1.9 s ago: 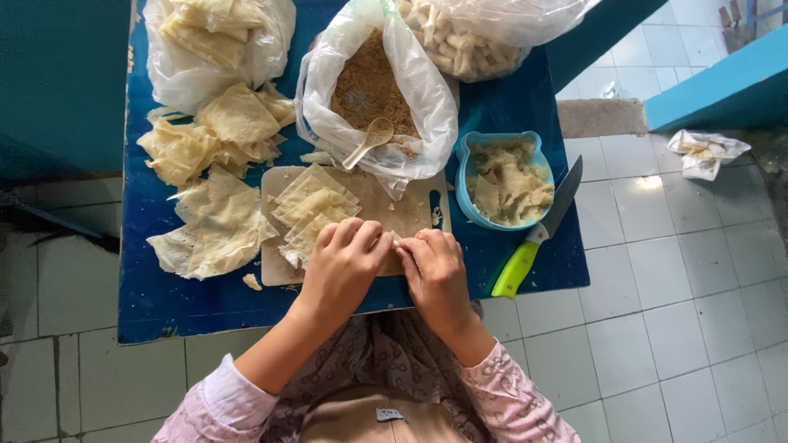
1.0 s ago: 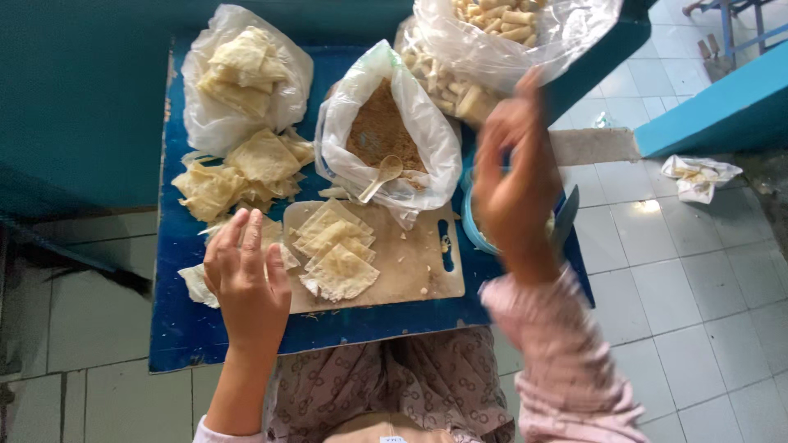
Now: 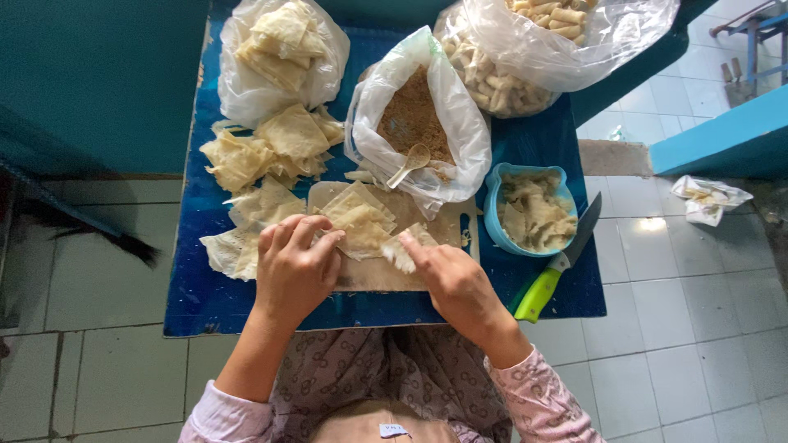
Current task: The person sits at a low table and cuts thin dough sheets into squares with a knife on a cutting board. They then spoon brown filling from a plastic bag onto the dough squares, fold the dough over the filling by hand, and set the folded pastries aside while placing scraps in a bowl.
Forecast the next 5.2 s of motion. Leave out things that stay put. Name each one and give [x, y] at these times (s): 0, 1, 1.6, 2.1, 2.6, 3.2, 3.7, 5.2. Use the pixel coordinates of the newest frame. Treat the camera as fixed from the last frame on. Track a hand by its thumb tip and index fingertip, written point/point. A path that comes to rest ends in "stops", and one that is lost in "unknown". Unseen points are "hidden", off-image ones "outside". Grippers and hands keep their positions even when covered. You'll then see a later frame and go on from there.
small plastic spoon: [410, 162] [440, 151] [434, 171] [431, 263] [433, 202] [405, 151] stops
thin dough square: [406, 247] [420, 257] [420, 257] [415, 259] [415, 259] [416, 259] [413, 258] [410, 253]
left hand: [333, 250]/[338, 236] [395, 254]/[385, 248] [383, 258]/[375, 247] [387, 262]/[380, 248] [397, 265]/[390, 253] [400, 265]/[394, 257] [400, 267]/[395, 248] [390, 272]/[392, 263]
right hand: [428, 272]/[401, 234] [451, 128]/[448, 139] [473, 154]/[466, 163] [446, 265]/[447, 261] [430, 241]/[432, 221] [427, 259]/[437, 256] [415, 267]/[417, 255] [413, 273]/[415, 265]

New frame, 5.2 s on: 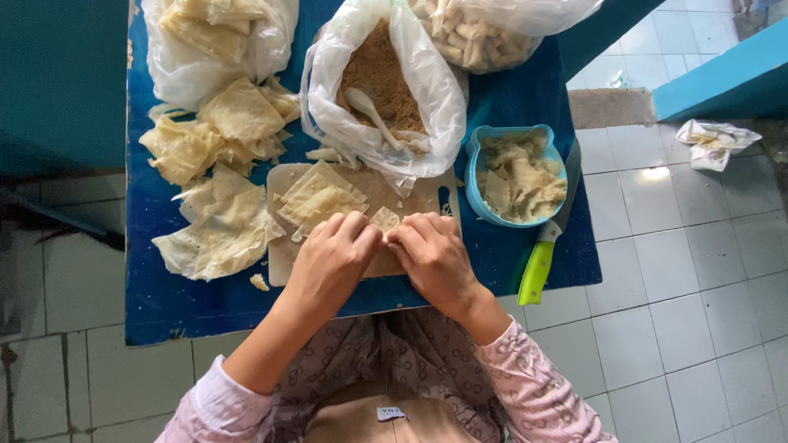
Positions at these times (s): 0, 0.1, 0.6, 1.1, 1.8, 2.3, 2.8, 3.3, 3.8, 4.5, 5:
small plastic spoon: [371, 114] [371, 114] [371, 114] [371, 114] [371, 114] [371, 114] [371, 114] [371, 114] [371, 114] [374, 97] [416, 147]
thin dough square: [384, 229] [386, 237] [384, 237] [383, 234] [382, 256] [384, 235] hidden hidden hidden hidden hidden
thin dough square: hidden hidden hidden hidden hidden [334, 218] [334, 218] [335, 216] [390, 231] stops
left hand: [371, 249]/[372, 239] [378, 249]/[373, 246] [364, 262]/[372, 244] [373, 246]/[373, 241] [368, 271]/[374, 229] [281, 221]/[271, 169] [289, 186]/[282, 182] [310, 202]/[300, 200] [320, 211]/[312, 206] [376, 238]/[368, 232] [368, 235]/[361, 213]
right hand: [395, 248]/[396, 240] [393, 249]/[397, 242] [399, 257]/[396, 243] [394, 249]/[395, 239] [402, 268]/[394, 227] [394, 240]/[392, 219] unknown

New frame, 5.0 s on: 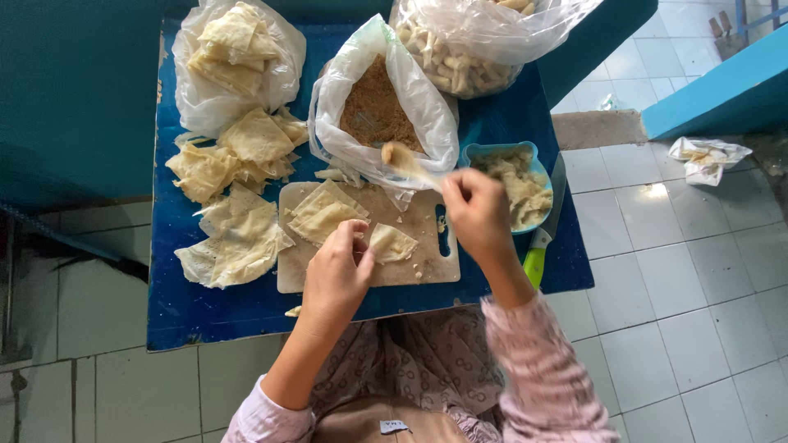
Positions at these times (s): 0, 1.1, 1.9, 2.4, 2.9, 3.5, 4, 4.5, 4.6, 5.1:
small plastic spoon: [412, 166] [400, 131] [377, 110] stops
left hand: [371, 249]/[363, 229] [377, 238]/[372, 217] [379, 253]/[374, 250] [379, 256]/[371, 236] [374, 265]/[378, 248] [381, 252]/[375, 248] [374, 257]/[373, 249] [379, 245]/[376, 243] [379, 249]/[376, 245] [377, 269]/[374, 259]
right hand: [445, 181]/[442, 189] [428, 177]/[430, 154] [394, 244]/[400, 232] [389, 246]/[398, 238] [409, 262]/[399, 248] [397, 250]/[402, 245] [391, 249]/[396, 245] [392, 243]/[394, 239] [393, 244]/[397, 238] [396, 270]/[396, 261]

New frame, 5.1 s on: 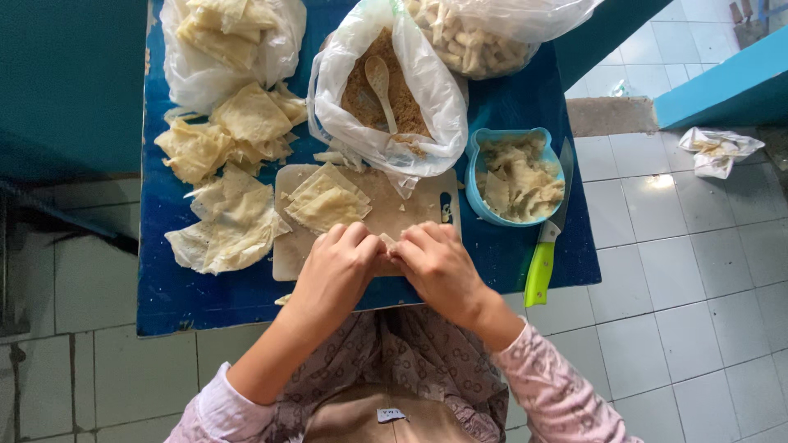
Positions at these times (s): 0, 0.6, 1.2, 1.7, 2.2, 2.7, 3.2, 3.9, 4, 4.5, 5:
small plastic spoon: [382, 90] [382, 90] [382, 90] [382, 90] [382, 90] [382, 90] [380, 88] [385, 90] [393, 90] [392, 227] [379, 253]
thin dough square: [387, 246] [388, 244] [385, 222] hidden hidden hidden hidden hidden hidden hidden hidden
thin dough square: hidden hidden [339, 209] [339, 209] [334, 206] [382, 237] [393, 237] [379, 242] [375, 244] [364, 246] [364, 246]
left hand: [377, 257]/[375, 247] [369, 252]/[381, 207] [296, 213]/[284, 163] [316, 195]/[309, 193] [317, 191]/[308, 191] [312, 189]/[306, 186] [384, 247]/[372, 241] [364, 245]/[355, 219] [356, 245]/[348, 221] [342, 257]/[329, 224] [342, 254]/[327, 219]
right hand: [397, 259]/[397, 250] [413, 247]/[406, 204] [384, 228]/[389, 221] outside [363, 234]/[358, 227] [417, 239]/[412, 230] [391, 120]/[404, 112] [407, 83]/[405, 87] [419, 88]/[417, 91] [438, 222]/[431, 219] [417, 269]/[414, 259]

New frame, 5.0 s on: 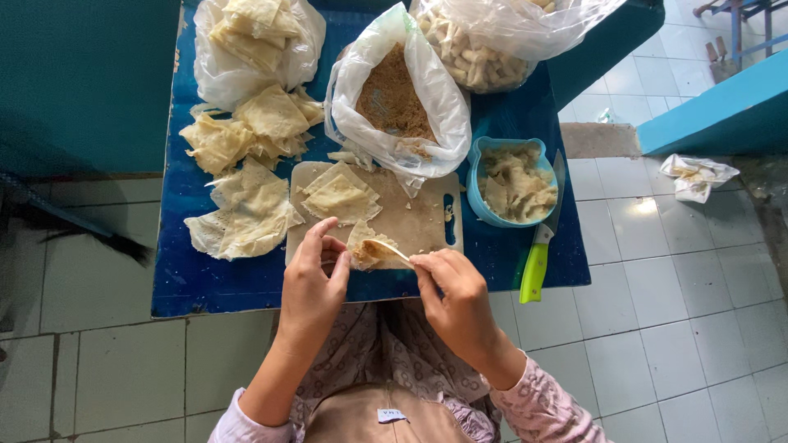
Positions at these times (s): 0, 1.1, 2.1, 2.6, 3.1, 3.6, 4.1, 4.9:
small plastic spoon: [384, 251] [396, 108] stops
left hand: [347, 254]/[334, 220] [362, 260]/[355, 254] [357, 271]/[361, 255] [364, 264]/[360, 256] [355, 269]/[355, 254] [362, 257]/[354, 252] [358, 264]/[355, 255] [354, 267]/[358, 251]
right hand: [419, 268]/[416, 259] [386, 246]/[399, 243] [391, 271]/[380, 255] [378, 257]/[382, 253] [377, 264]/[375, 252] [370, 256]/[380, 251] [377, 257]/[380, 251] [374, 262]/[376, 251]

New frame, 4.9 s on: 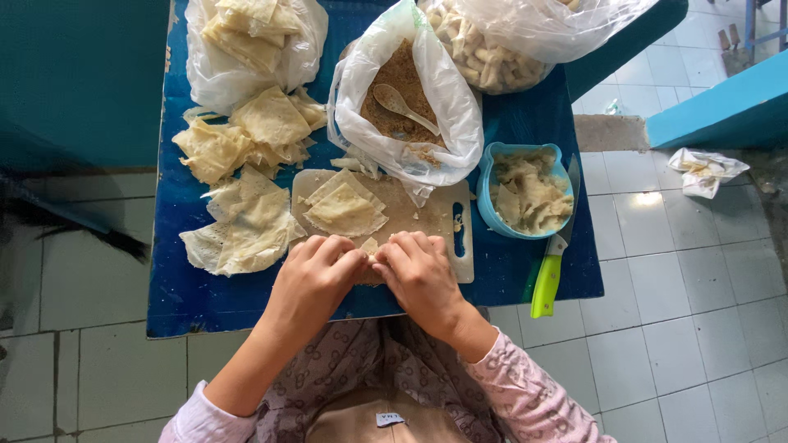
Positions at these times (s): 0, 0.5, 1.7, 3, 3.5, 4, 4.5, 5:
thin dough square: [371, 252] [371, 251] [370, 254] [395, 205] hidden hidden hidden hidden
thin dough square: [346, 208] [346, 208] [346, 208] [346, 208] [346, 208] [350, 215] [393, 241] [399, 244]
left hand: [357, 273]/[361, 257] [357, 274]/[367, 254] [348, 282]/[359, 246] [284, 213]/[267, 180] [301, 201]/[287, 210] [318, 190]/[308, 189] [363, 238]/[349, 231] [375, 249]/[366, 244]
right hand: [378, 267]/[381, 256] [381, 269]/[382, 253] [376, 267]/[377, 251] [411, 207]/[411, 200] [478, 72]/[485, 57] [383, 248]/[381, 244] [426, 138]/[428, 134] [423, 130]/[428, 125]

